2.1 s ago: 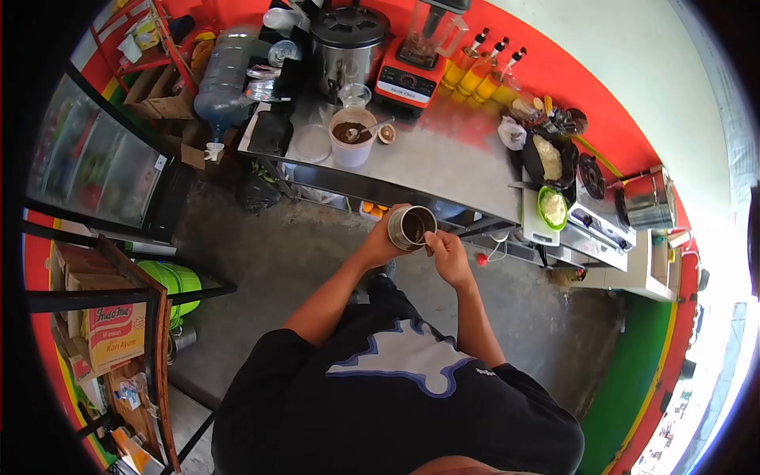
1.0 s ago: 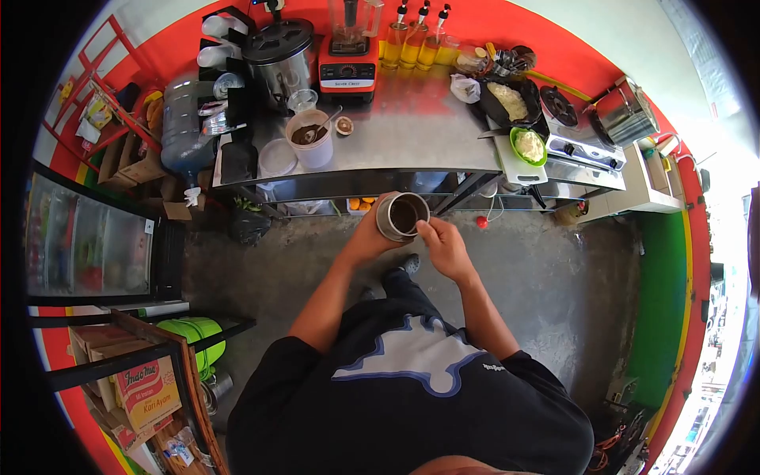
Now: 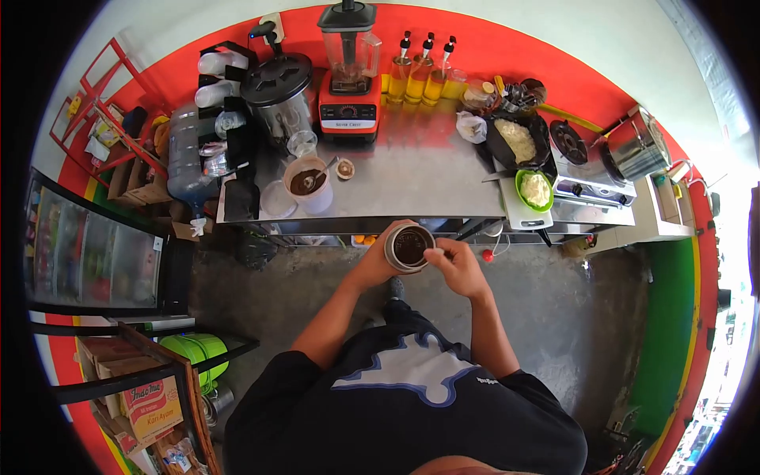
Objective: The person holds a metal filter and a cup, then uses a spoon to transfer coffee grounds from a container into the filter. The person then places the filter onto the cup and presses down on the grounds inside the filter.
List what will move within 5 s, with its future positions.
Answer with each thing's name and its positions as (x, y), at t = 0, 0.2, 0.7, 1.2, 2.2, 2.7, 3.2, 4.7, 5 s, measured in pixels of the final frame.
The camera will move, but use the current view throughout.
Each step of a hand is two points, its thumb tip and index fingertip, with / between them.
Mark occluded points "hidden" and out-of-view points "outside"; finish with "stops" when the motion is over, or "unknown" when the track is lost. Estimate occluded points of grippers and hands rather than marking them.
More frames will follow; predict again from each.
steel coffee filter cup: (410, 247) (413, 219) (428, 182) (406, 152) (387, 149) (348, 149) (310, 164) (364, 143) (365, 142)
left hand: (419, 271)/(415, 222) (424, 243)/(418, 196) (437, 209)/(424, 168) (416, 182)/(403, 144) (395, 178)/(391, 150) (365, 184)/(354, 150) (331, 190)/(310, 152) (369, 168)/(366, 126) (369, 171)/(367, 129)
right hand: (426, 248)/(432, 258) (430, 222)/(437, 231) (443, 177)/(454, 193) (422, 148)/(428, 168) (399, 143)/(407, 167) (357, 133)/(375, 151) (315, 144)/(328, 154) (381, 144)/(380, 156) (380, 145)/(378, 158)

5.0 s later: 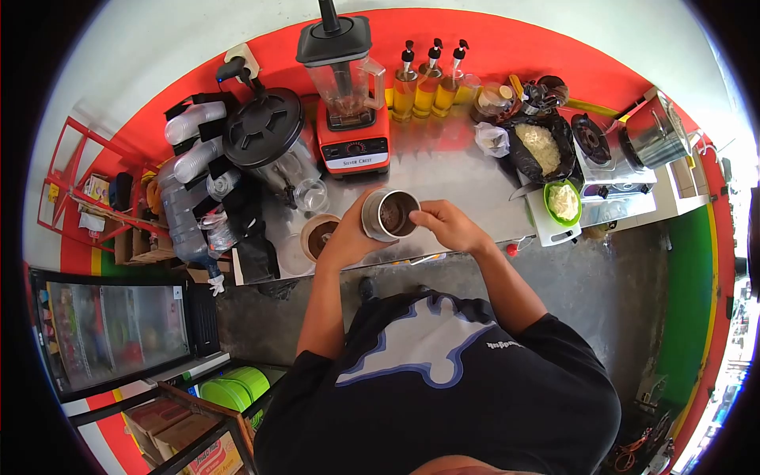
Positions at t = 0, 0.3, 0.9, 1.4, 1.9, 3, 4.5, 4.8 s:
steel coffee filter cup: (391, 215) (396, 211) (415, 207) (405, 219) stops
metal spoon: (340, 231) (340, 231) (340, 231) (340, 231) (340, 231) (335, 229) (414, 215) (413, 217)
left hand: (398, 241)/(388, 189) (411, 236)/(397, 182) (426, 231)/(412, 185) (419, 237)/(406, 202) (410, 238)/(392, 204) (316, 283)/(303, 270) (401, 236)/(395, 201) (403, 236)/(394, 202)
right hand: (408, 214)/(406, 224) (416, 207)/(427, 221) (434, 213)/(445, 227) (420, 221)/(430, 228) (412, 222)/(422, 227) (339, 216)/(338, 216) (426, 213)/(424, 208) (423, 219)/(420, 213)

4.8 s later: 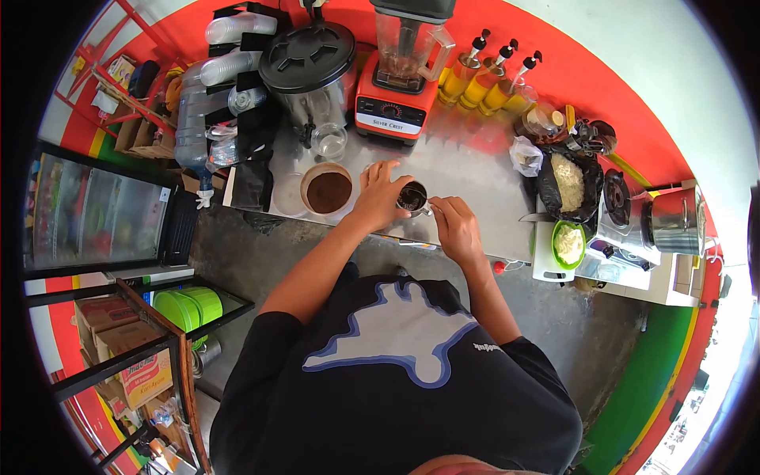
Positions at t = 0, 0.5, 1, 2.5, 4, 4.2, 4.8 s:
metal spoon: (424, 199) (412, 178) (345, 180) stops
left hand: (406, 215)/(411, 178) (378, 205)/(374, 165) (299, 195)/(293, 191) (407, 216)/(397, 185) (412, 216)/(411, 191) (412, 216)/(410, 189) (414, 220)/(413, 197)
right hand: (434, 206)/(434, 199) (438, 180)/(431, 175) (364, 171)/(360, 168) (433, 211)/(434, 203) (420, 221)/(412, 235) (424, 219)/(416, 232) (425, 218)/(419, 233)

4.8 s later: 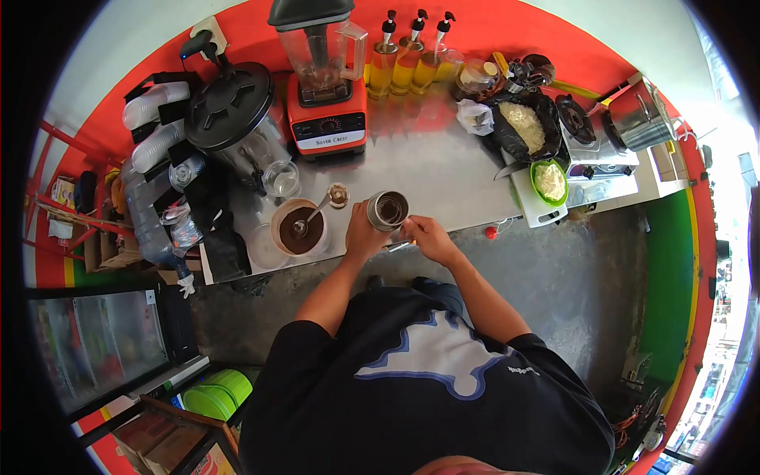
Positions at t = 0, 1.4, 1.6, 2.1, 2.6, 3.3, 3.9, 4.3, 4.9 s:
right hand: (405, 216)/(405, 233) (411, 213)/(415, 228) (409, 211)/(416, 227) (405, 211)/(414, 220) (408, 210)/(417, 223) (400, 207)/(406, 223) (402, 218)/(409, 232) stops

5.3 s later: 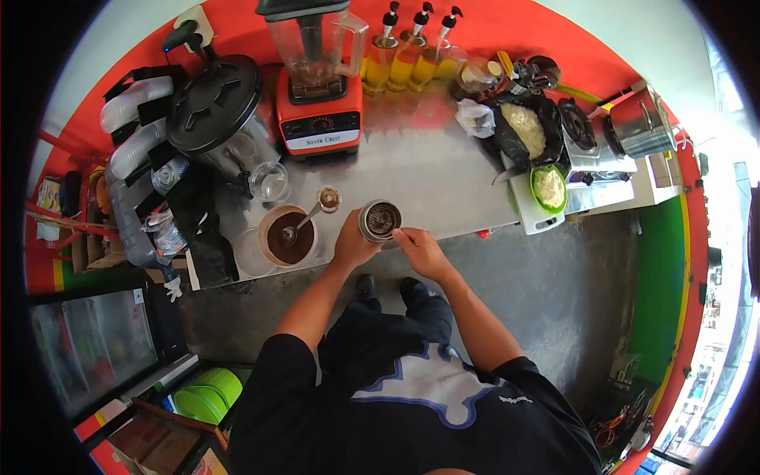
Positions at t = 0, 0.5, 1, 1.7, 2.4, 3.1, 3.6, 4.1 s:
steel coffee filter cup: (380, 221) (381, 220) (386, 220) (392, 229) (391, 226) (390, 223) (389, 225) (385, 236)
left hand: (388, 230)/(378, 206) (388, 235)/(379, 210) (378, 228)/(372, 196) (391, 241)/(385, 210) (390, 240)/(378, 206) (390, 237)/(377, 207) (377, 243)/(362, 212) (308, 284)/(298, 264)
right hand: (398, 223)/(406, 241) (398, 223)/(404, 238) (401, 225)/(407, 243) (405, 223)/(415, 237) (406, 220)/(415, 233) (404, 218)/(415, 233) (404, 221)/(408, 221) (363, 208)/(365, 185)

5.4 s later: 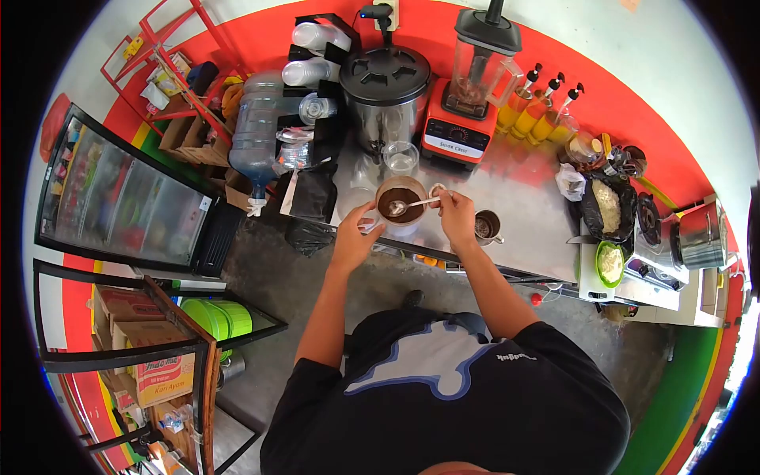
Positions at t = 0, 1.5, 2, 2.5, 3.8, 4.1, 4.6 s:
metal spoon: (418, 203) (504, 231) (435, 205) (420, 205) stops
left hand: (383, 223)/(377, 202) (474, 240)/(480, 200) (387, 234)/(376, 198) (402, 234)/(397, 196) (475, 249)/(473, 224) stops
right hand: (441, 189)/(432, 194) (521, 238)/(519, 231) (468, 202)/(460, 198) (451, 199)/(453, 189) (495, 237)/(492, 248) stops

